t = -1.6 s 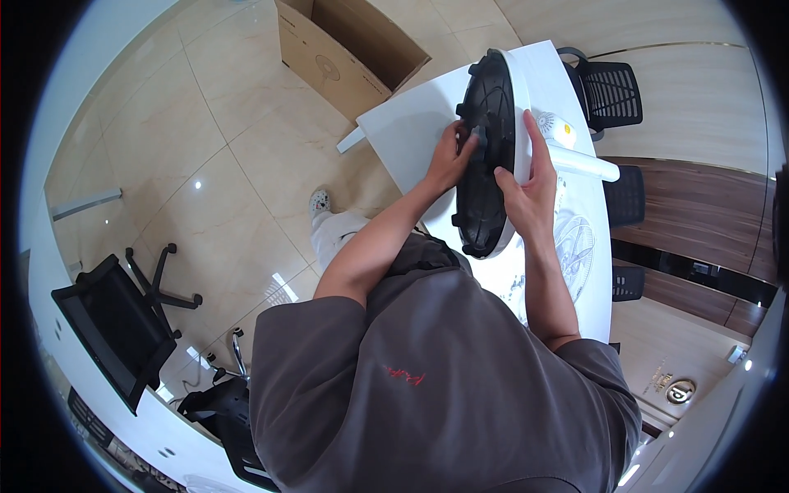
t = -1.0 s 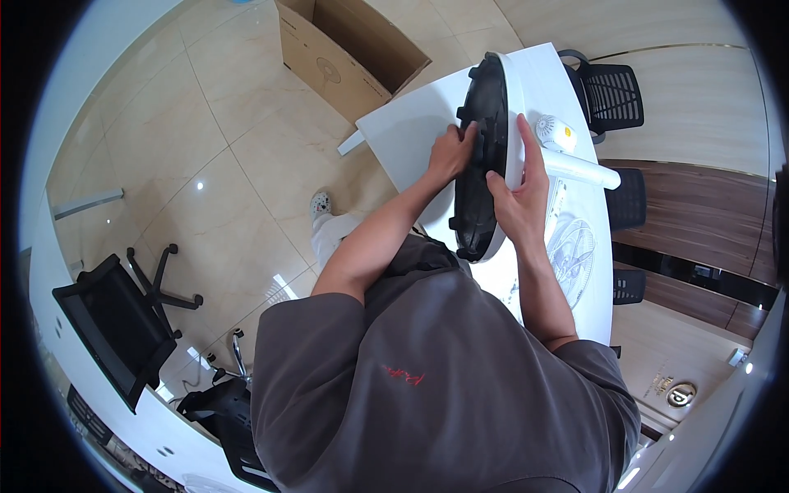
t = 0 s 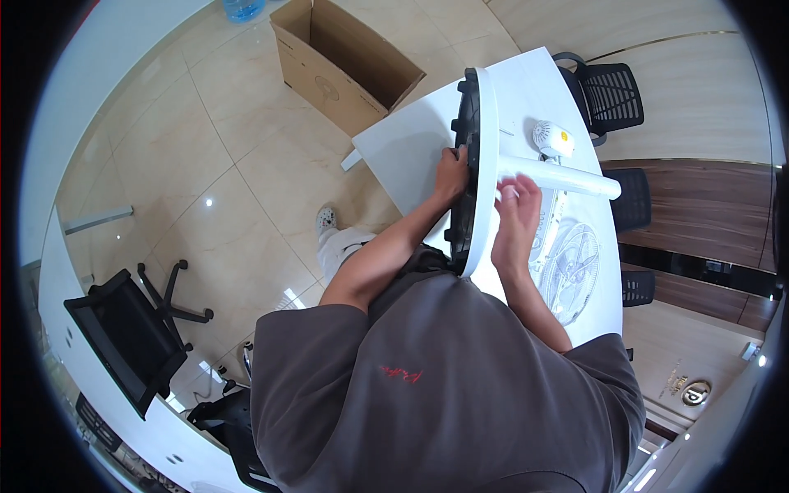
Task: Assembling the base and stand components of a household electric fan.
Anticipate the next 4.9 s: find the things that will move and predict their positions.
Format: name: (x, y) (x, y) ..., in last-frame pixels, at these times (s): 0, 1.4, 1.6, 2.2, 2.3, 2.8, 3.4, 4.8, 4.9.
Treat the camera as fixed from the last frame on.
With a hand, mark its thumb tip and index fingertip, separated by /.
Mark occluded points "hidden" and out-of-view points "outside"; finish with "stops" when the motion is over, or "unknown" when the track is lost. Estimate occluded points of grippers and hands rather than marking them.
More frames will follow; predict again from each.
round white fan base with black underside: (476, 171) (488, 170) (488, 170) (489, 153) (488, 154) (489, 158) (485, 155) (493, 162) (491, 160)
black star-shaped locking knob: hidden (478, 164) (474, 161) (479, 141) (477, 140) (474, 147) (471, 145) (481, 152) (475, 148)
left hand: (463, 148)/(458, 157) (477, 143)/(472, 165) (474, 143)/(465, 165) (490, 138)/(483, 129) (491, 130)/(474, 139) (490, 140)/(479, 131) (488, 143)/(471, 127) (496, 142)/(479, 135) (492, 139)/(472, 138)
right hand: (504, 191)/(520, 174) (523, 157)/(504, 152) (523, 158)/(504, 155) (532, 153)/(514, 150) (530, 154)/(512, 151) (537, 160)/(518, 158) stops

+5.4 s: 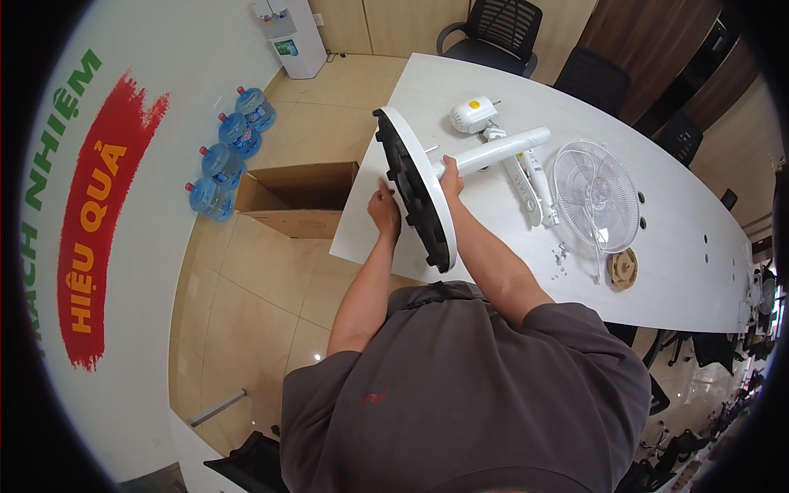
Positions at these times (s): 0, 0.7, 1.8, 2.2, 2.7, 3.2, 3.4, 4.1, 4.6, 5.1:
round white fan base with black underside: (418, 189) (413, 189) (414, 187) (411, 189) (411, 190) (414, 190) (418, 189) (392, 204) (364, 233) (389, 234)
white fan stand tube: (493, 152) (491, 150) (491, 147) (489, 147) (489, 148) (491, 150) (492, 150) (479, 139) (452, 153) (460, 163)
left hand: (382, 179)/(384, 183) (390, 178)/(391, 187) (370, 177)/(384, 188) (369, 178)/(382, 185) (381, 177)/(389, 186) (387, 180)/(390, 180) (377, 187)/(386, 188) (384, 190)/(393, 187) (354, 228)/(361, 225) (358, 250)/(362, 247)
right hand: (446, 155)/(448, 165) (443, 155)/(446, 162) (443, 153)/(447, 159) (442, 154)/(445, 159) (442, 154)/(444, 161) (445, 153)/(445, 162) (448, 154)/(444, 163) (429, 158)/(438, 158) (407, 179)/(415, 178) (426, 189)/(428, 191)

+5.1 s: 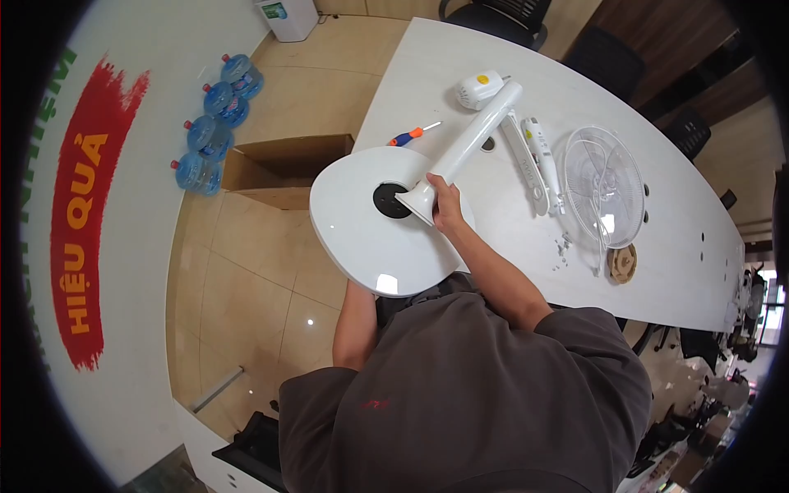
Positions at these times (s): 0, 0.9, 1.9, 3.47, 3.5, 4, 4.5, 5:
round white fan base with black underside: (387, 221) (387, 218) (412, 214) (427, 210) stops
white fan stand tube: (466, 145) (506, 203) (524, 190) stops
black star-shaped locking knob: hidden hidden hidden (450, 279) (452, 279) (503, 303) (539, 263) (555, 258)
left hand: (354, 239)/(358, 234) (368, 230)/(372, 228) (370, 285)/(370, 288) (443, 259)/(451, 253) (437, 258)/(444, 252) (307, 321)/(307, 323) (310, 355)/(309, 355) (318, 322)/(318, 326)
right hand: (429, 176)/(430, 175) (511, 251)/(528, 244) (476, 223)/(471, 217) (425, 287)/(451, 267) (427, 287)/(453, 269) (486, 305)/(509, 298) (523, 272)/(545, 264) (464, 316)/(471, 310)

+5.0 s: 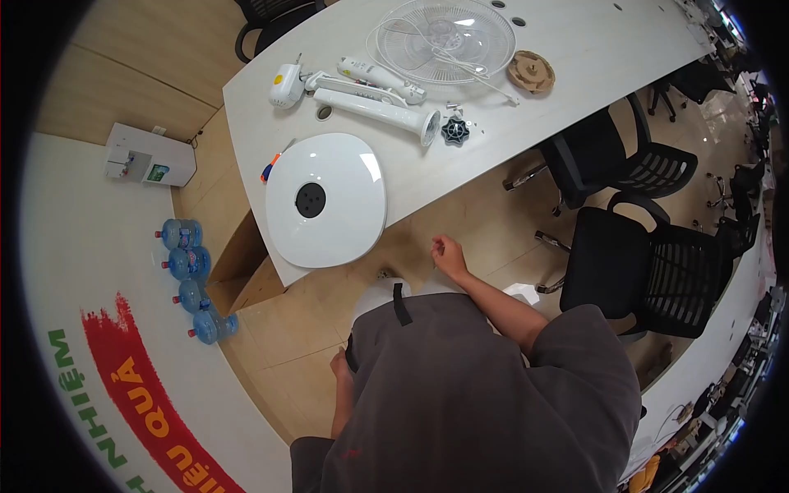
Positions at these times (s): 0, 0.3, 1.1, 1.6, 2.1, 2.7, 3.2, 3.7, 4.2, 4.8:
left hand: (343, 349)/(348, 352) (316, 311)/(318, 311) (294, 245)/(290, 246) (295, 247)/(291, 249) (361, 328)/(366, 334) (407, 340)/(407, 348) (417, 339)/(415, 346) (423, 334)/(420, 339) (371, 319)/(372, 321) (289, 218)/(282, 219)
right hand: (434, 248)/(437, 237) (417, 254)/(421, 247) (386, 226)/(396, 230) (382, 215)/(397, 222) (479, 229)/(479, 230) (528, 235)/(526, 238) (537, 232)/(534, 235) (536, 226)/(534, 229) (492, 208)/(491, 210) (383, 159)/(405, 157)

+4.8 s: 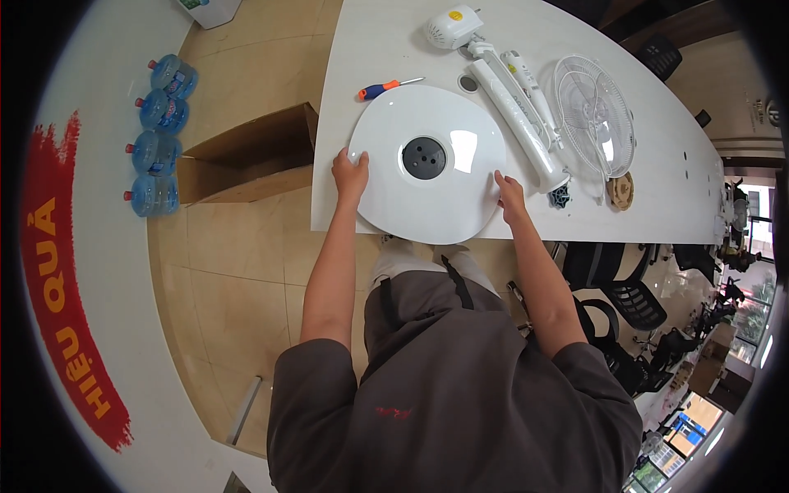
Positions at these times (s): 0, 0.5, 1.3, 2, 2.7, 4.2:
left hand: (362, 156)/(347, 149) (360, 159)/(348, 151) (340, 156)/(329, 148) (339, 155)/(329, 147) (339, 155)/(328, 147) (355, 160)/(341, 152)
right hand: (496, 172)/(503, 179) (493, 176)/(498, 180) (481, 193)/(486, 193) (480, 193)/(485, 191) (478, 193)/(484, 191) (488, 198)/(493, 195)

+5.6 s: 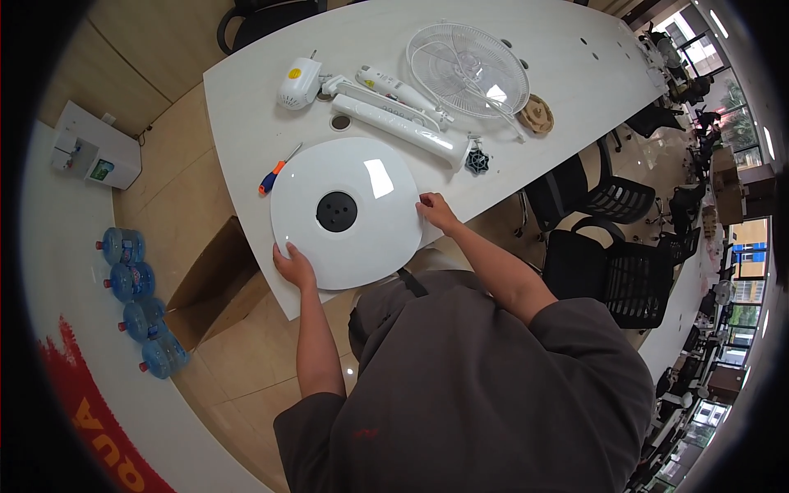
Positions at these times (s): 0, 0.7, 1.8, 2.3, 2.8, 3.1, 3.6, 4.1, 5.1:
right hand: (416, 205)/(420, 201) (417, 205)/(421, 199) (416, 204)/(420, 200) (417, 204)/(420, 200) (416, 205)/(421, 200) (417, 205)/(420, 200) (416, 204)/(421, 199) (491, 325)/(486, 335) (480, 317)/(458, 325)

